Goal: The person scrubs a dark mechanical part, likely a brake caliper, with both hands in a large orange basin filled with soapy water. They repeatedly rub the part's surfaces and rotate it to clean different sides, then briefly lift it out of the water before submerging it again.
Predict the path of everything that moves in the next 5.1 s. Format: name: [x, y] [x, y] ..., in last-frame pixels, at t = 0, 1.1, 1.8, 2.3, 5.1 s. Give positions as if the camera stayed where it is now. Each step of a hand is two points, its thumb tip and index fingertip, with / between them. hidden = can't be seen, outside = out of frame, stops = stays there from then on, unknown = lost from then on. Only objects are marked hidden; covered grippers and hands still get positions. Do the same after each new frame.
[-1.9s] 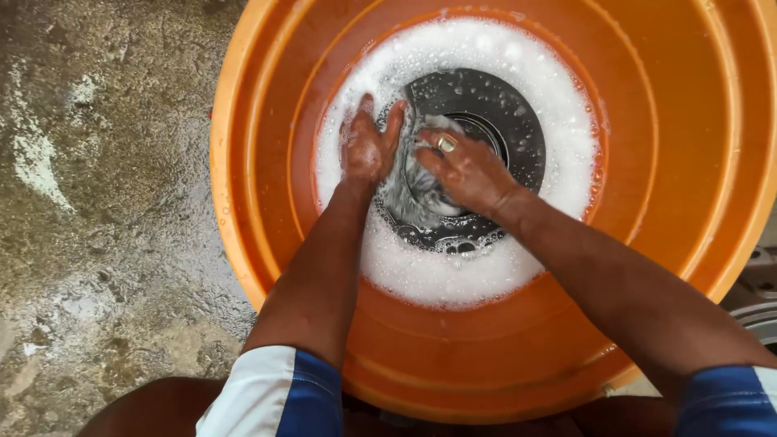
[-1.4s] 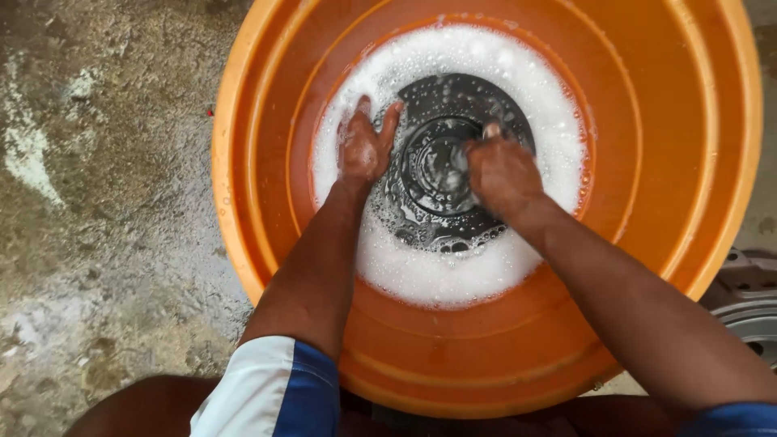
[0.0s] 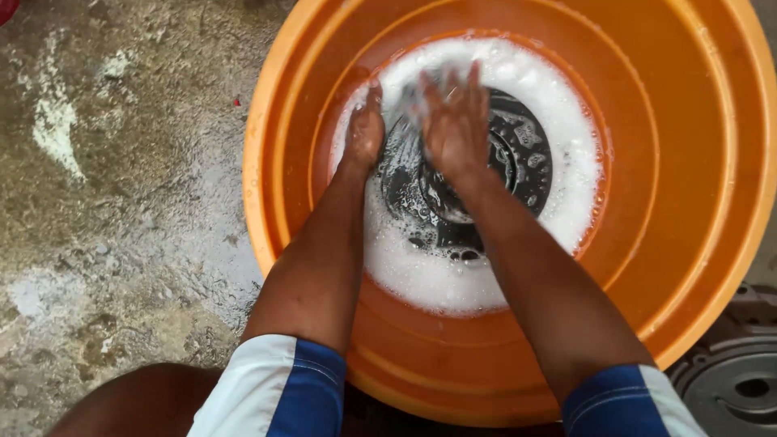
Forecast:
gray scrubbing cloth: [422, 107] [425, 243] [420, 234] [395, 195] [387, 167]
left hand: [371, 81]/[390, 123] [397, 76]/[393, 108] [384, 78]/[385, 110] [404, 77]/[403, 97] [401, 54]/[411, 84]
right hand: [413, 94]/[432, 75] [434, 269]/[421, 263] [432, 269]/[411, 248] [414, 239]/[390, 203] [388, 166]/[390, 174]

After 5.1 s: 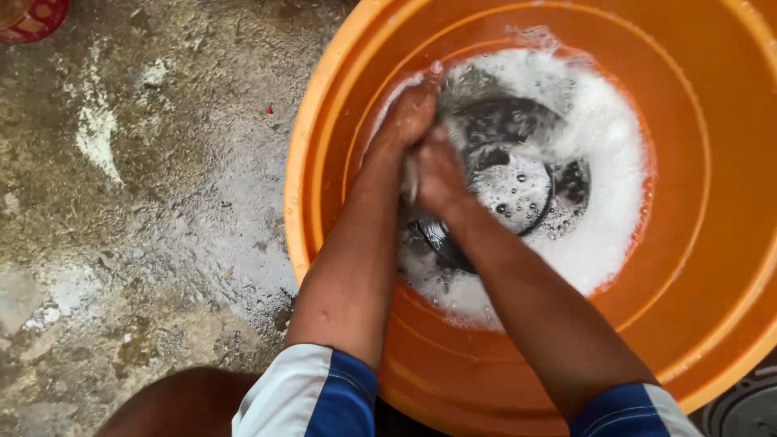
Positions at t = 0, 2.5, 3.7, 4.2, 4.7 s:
gray scrubbing cloth: [413, 174] [442, 101] [538, 160] [529, 139] [545, 154]
left hand: [433, 62]/[439, 91] [407, 92]/[414, 113] [458, 114]/[437, 117] [421, 103]/[429, 101] [495, 120]/[441, 96]
right hand: [413, 173]/[415, 181] [429, 106]/[442, 94] [534, 96]/[545, 101] [529, 91]/[542, 102] [613, 134]/[605, 118]

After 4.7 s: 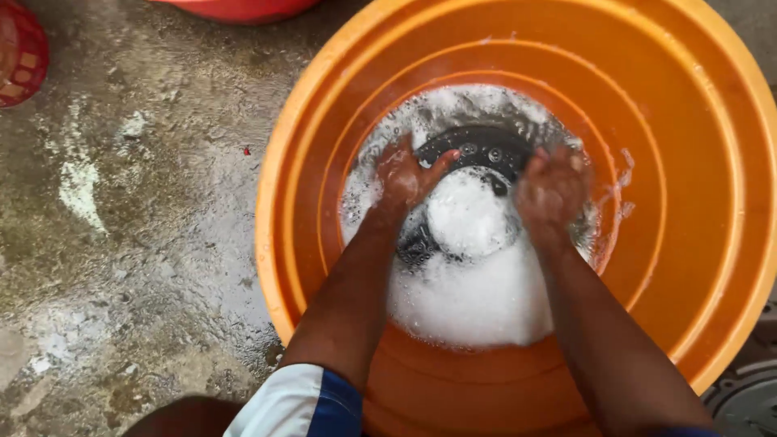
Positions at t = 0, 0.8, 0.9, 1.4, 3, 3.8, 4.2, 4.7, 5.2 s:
dark round metal plate: [474, 206] [466, 212] [465, 210] [470, 211] [461, 199] [460, 199] [463, 213] [460, 205] [459, 198]
gray scrubbing cloth: [509, 178] [534, 199] [536, 191] [503, 149] [509, 126] [471, 130] [426, 139] [520, 202] [456, 131]
left hand: [457, 151]/[408, 129] [452, 177]/[430, 125] [451, 178]/[427, 132] [440, 182]/[416, 133] [442, 177]/[396, 125] [442, 173]/[392, 117] [418, 143]/[407, 112] [438, 175]/[407, 126] [424, 179]/[387, 142]
right hand: [567, 158]/[558, 145] [500, 218]/[556, 195] [510, 208]/[557, 189] [490, 178]/[507, 130] [491, 131]/[503, 131] [458, 107]/[464, 111] [450, 112]/[461, 119] [531, 192]/[546, 202] [437, 161]/[460, 120]

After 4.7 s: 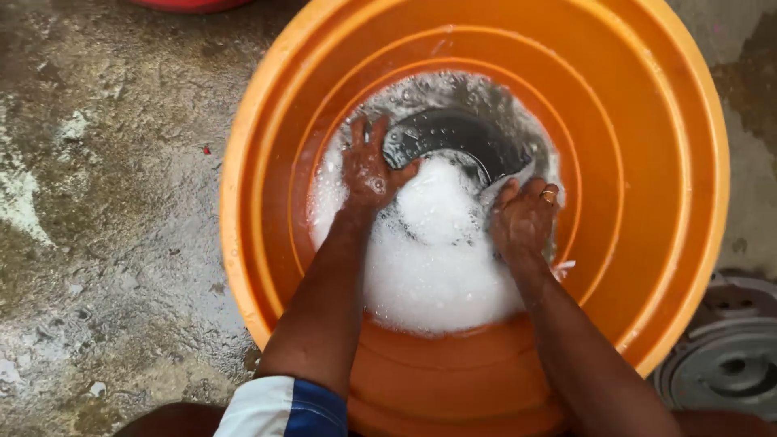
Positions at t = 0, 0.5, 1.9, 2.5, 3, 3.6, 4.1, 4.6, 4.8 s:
dark round metal plate: [446, 193] [444, 186] [451, 192] [450, 192] [453, 190] [442, 198] [442, 194] [435, 181] [439, 193]
gray scrubbing cloth: [505, 188] [440, 117] [481, 132] [506, 155] [481, 128] [421, 132] [490, 139] [399, 125] [403, 132]
left hand: [423, 163]/[389, 112] [409, 167]/[369, 129] [434, 162]/[391, 104] [434, 161]/[396, 106] [421, 138]/[393, 105] [421, 161]/[393, 111] [422, 157]/[402, 108] [403, 163]/[368, 123] [400, 163]/[368, 125]
right hand: [516, 177]/[531, 187] [421, 148]/[444, 105] [468, 172]/[497, 118] [488, 181]/[525, 143] [466, 163]/[507, 104] [434, 162]/[435, 92] [476, 166]/[523, 147] [403, 111]/[391, 91] [431, 139]/[419, 96]

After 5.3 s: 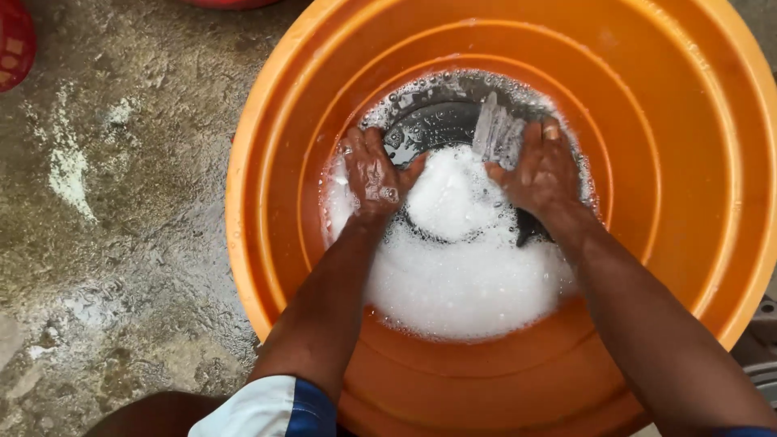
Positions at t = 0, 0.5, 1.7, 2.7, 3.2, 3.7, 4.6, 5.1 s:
gray scrubbing cloth: [498, 134] hidden [457, 130] [467, 121] [518, 152] [418, 129] [518, 158] [399, 141]
left hand: [429, 159]/[381, 132] [420, 166]/[371, 107] [415, 175]/[387, 137] [423, 163]/[400, 122] [431, 149]/[394, 109] [424, 159]/[384, 102] [429, 160]/[390, 121] [410, 163]/[374, 95]
right hand: [484, 172]/[526, 145] [400, 170]/[394, 160] [462, 173]/[476, 126] [471, 169]/[491, 109] [496, 188]/[540, 185] [442, 166]/[426, 115] [500, 196]/[542, 179] [425, 155]/[392, 112]

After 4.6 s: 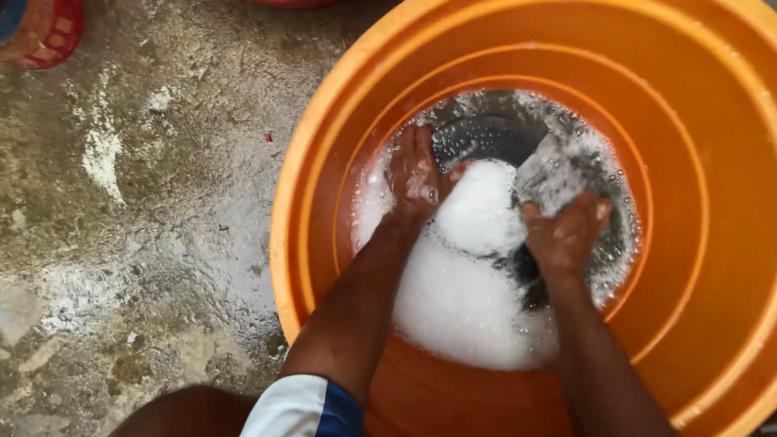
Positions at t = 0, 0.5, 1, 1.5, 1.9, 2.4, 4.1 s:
gray scrubbing cloth: [550, 176] [438, 147] [540, 168] [519, 138] [435, 147] [538, 164] [548, 151]
left hand: [463, 169]/[428, 127] [444, 170]/[418, 100] [460, 160]/[430, 113] [447, 163]/[409, 129] [442, 171]/[415, 140] [465, 166]/[429, 114] [470, 166]/[431, 115]
right hand: [528, 212]/[572, 199] [463, 164]/[435, 117] [516, 211]/[569, 199] [513, 170]/[556, 138] [450, 163]/[446, 117] [522, 201]/[578, 188] [564, 162]/[570, 147]

